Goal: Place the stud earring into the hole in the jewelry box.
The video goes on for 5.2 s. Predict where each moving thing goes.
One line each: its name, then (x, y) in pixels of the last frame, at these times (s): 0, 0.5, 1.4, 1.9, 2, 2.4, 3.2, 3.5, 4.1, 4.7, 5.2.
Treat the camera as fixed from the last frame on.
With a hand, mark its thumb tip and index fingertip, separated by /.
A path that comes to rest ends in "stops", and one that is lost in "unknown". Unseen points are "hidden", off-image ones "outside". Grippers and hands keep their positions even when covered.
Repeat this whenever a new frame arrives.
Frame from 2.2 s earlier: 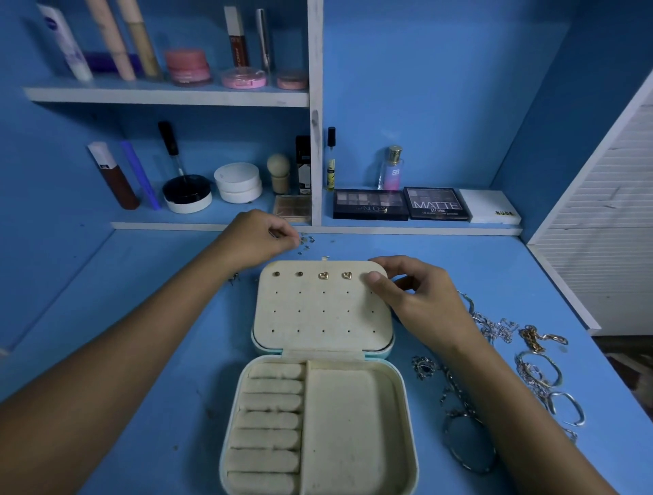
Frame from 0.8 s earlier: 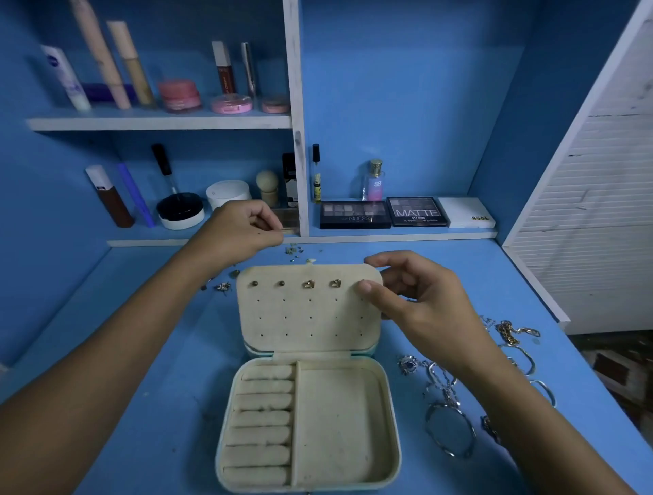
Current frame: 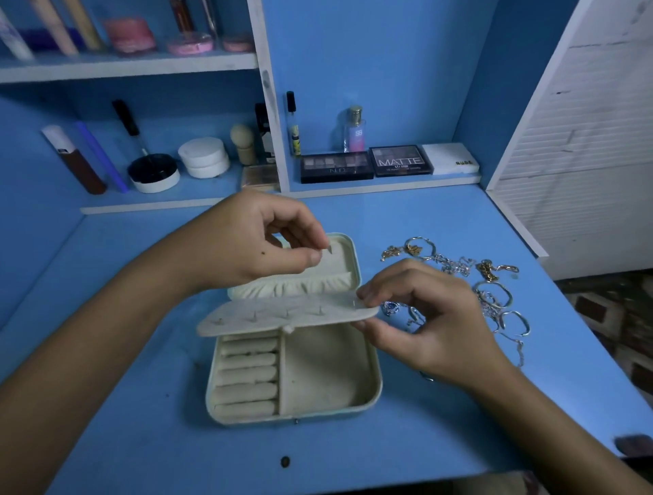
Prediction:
cream perforated earring panel of jewelry box: (288, 313) (289, 319) (288, 321) (288, 321) (288, 320) (287, 320) (287, 319) (287, 320) (286, 320) (287, 300) (285, 258)
left hand: (320, 258)/(326, 251) (350, 297)/(352, 300) (353, 305)/(358, 308) (355, 308)/(359, 309) (357, 308)/(362, 309) (356, 310)/(361, 311) (357, 306)/(360, 311) (360, 308)/(360, 314) (353, 311)/(356, 319) (332, 271)/(332, 276) (209, 200)/(230, 233)
right hand: (357, 316)/(368, 302) (359, 317)/(371, 304) (360, 319)/(370, 307) (360, 317)/(370, 307) (360, 317)/(370, 307) (360, 318)/(370, 307) (358, 317)/(370, 308) (359, 315)/(371, 307) (361, 317)/(371, 309) (358, 296)/(365, 286) (341, 236)/(352, 224)

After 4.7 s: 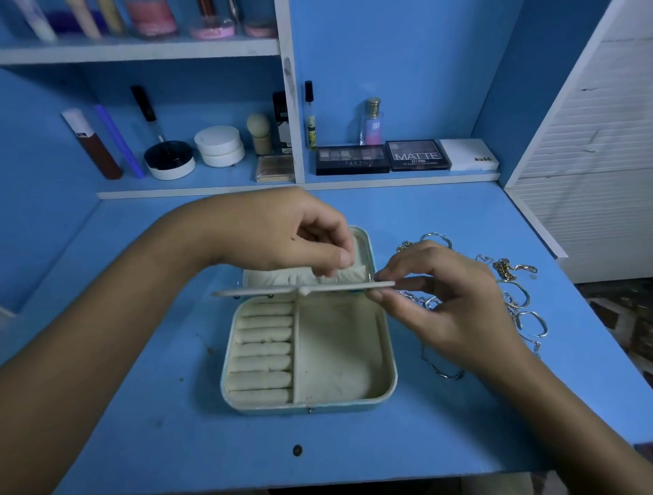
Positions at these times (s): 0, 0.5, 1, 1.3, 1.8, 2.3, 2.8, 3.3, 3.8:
cream perforated earring panel of jewelry box: (304, 290) (303, 248) (307, 248) (308, 252) (309, 255) (310, 255) (304, 254) stops
small silver stud earring: hidden hidden hidden hidden hidden hidden (195, 220) (197, 228) (203, 187)
left hand: (351, 262)/(350, 267) (230, 187)/(248, 221) (242, 236)/(247, 246) (250, 249)/(255, 244) stops
right hand: (376, 289)/(383, 278) (361, 227)/(371, 216) (363, 227)/(358, 212) (361, 237)/(354, 223) (361, 233)/(355, 228) (282, 192)/(275, 191) (208, 212)/(201, 212) (195, 225)/(186, 226) (209, 187)/(210, 189)

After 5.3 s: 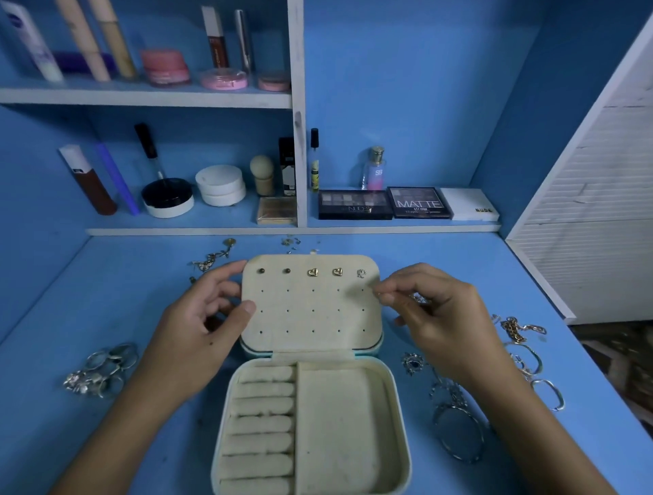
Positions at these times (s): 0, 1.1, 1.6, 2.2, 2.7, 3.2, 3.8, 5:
small silver stud earring: (374, 291) (361, 295) (360, 295) (360, 291) (362, 292) hidden hidden hidden
left hand: (261, 303)/(251, 264) (250, 310)/(249, 262) (251, 307)/(248, 262) (255, 306)/(249, 262) (250, 306)/(250, 264) (250, 307)/(252, 268) (250, 242)/(265, 241) (276, 237)/(278, 240)
right hand: (384, 295)/(374, 294) (365, 300)/(379, 278) (364, 299)/(375, 272) (365, 297)/(372, 267) (374, 285)/(373, 255) (360, 287)/(358, 268) (358, 289)/(361, 268) (363, 291)/(364, 266)

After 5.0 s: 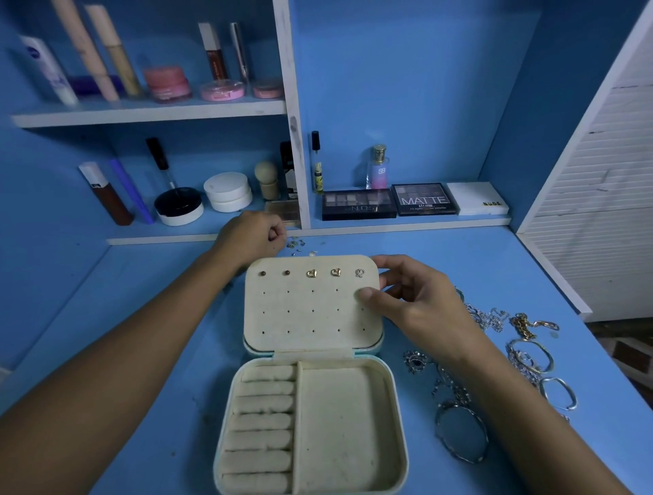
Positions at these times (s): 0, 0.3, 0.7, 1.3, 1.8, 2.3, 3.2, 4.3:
cream perforated earring panel of jewelry box: (312, 303) (310, 303) (308, 312) (305, 368) (304, 373) (305, 377) (305, 384) (303, 383)
left hand: (280, 239)/(283, 243) (273, 230)/(276, 228) (269, 227)/(274, 221) (333, 298)/(331, 292) (358, 340)/(364, 328) (360, 354)/(372, 348) (380, 370)/(383, 369) (377, 371)/(380, 379)
right hand: (361, 290)/(362, 265) (362, 293)/(365, 261) (366, 314)/(381, 301) (385, 363)/(391, 356) (382, 373)/(389, 364) (381, 380)/(388, 367) stops

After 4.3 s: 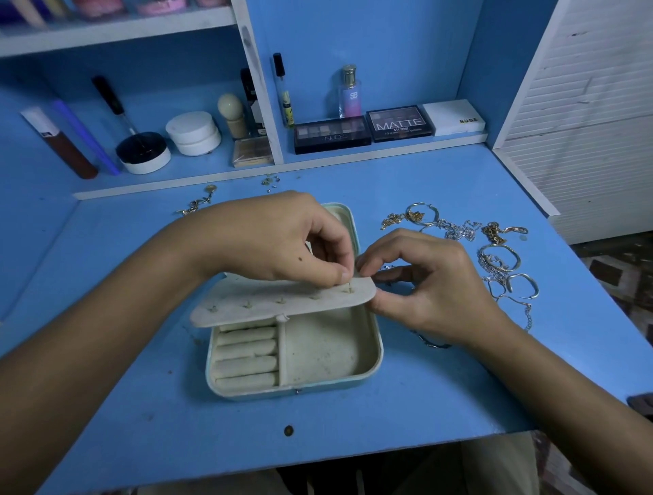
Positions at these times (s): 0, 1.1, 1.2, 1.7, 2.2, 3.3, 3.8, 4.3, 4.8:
cream perforated earring panel of jewelry box: (283, 296) (284, 297) (283, 294) (279, 247) (284, 225) (292, 235) (290, 235) stops
small silver stud earring: hidden hidden hidden (343, 239) (335, 210) (333, 217) stops
round gold stud earring: hidden hidden hidden hidden hidden (201, 208) (201, 208) (198, 206) (190, 165)
left hand: (350, 276)/(353, 282) (346, 277)/(352, 283) (345, 270)/(348, 276) (213, 187)/(223, 230) (210, 211)/(221, 225) (229, 242)/(233, 233) (231, 239)/(233, 234) (232, 241)/(232, 235) (230, 239)/(230, 217)
right hand: (355, 291)/(363, 276) (355, 290)/(363, 277) (357, 285)/(363, 274) (345, 243)/(360, 234) (334, 212)/(345, 208) (337, 186)/(340, 186) (241, 172)/(239, 178) (206, 209)/(203, 205) (207, 163)/(206, 167)

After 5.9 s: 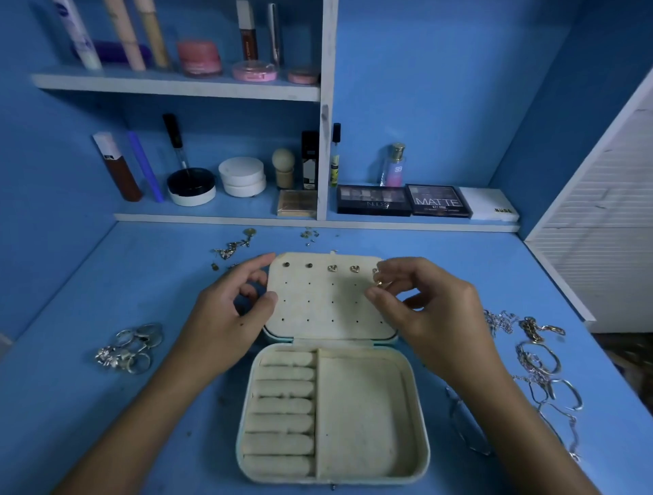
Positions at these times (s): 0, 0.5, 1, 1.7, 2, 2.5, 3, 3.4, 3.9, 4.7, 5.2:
cream perforated earring panel of jewelry box: (331, 296) (331, 295) (330, 295) (330, 297) (331, 298) (330, 292) (337, 309) (340, 329) (334, 370) (334, 386) (334, 386)
small silver stud earring: hidden hidden hidden hidden hidden hidden (395, 302) (401, 327) hidden hidden hidden
round gold stud earring: (379, 284) (366, 288) (360, 290) (356, 289) (355, 292) (358, 290) (371, 318) (372, 343) hidden hidden hidden
left hand: (273, 296)/(278, 256) (270, 297)/(275, 257) (272, 295)/(275, 255) (272, 298)/(277, 257) (273, 295)/(275, 258) (271, 296)/(268, 244) (267, 314)/(265, 292) (265, 337)/(260, 332) (254, 376)/(260, 369) (238, 390)/(254, 389) (273, 265)/(283, 259)
right hand: (371, 294)/(377, 273) (361, 296)/(364, 283) (354, 298)/(356, 282) (353, 293)/(361, 276) (356, 298)/(362, 278) (369, 293)/(364, 274) (396, 330)/(412, 293) (419, 340)/(410, 322) (411, 353)/(383, 343) (381, 400)/(404, 353) (379, 403)/(402, 355)

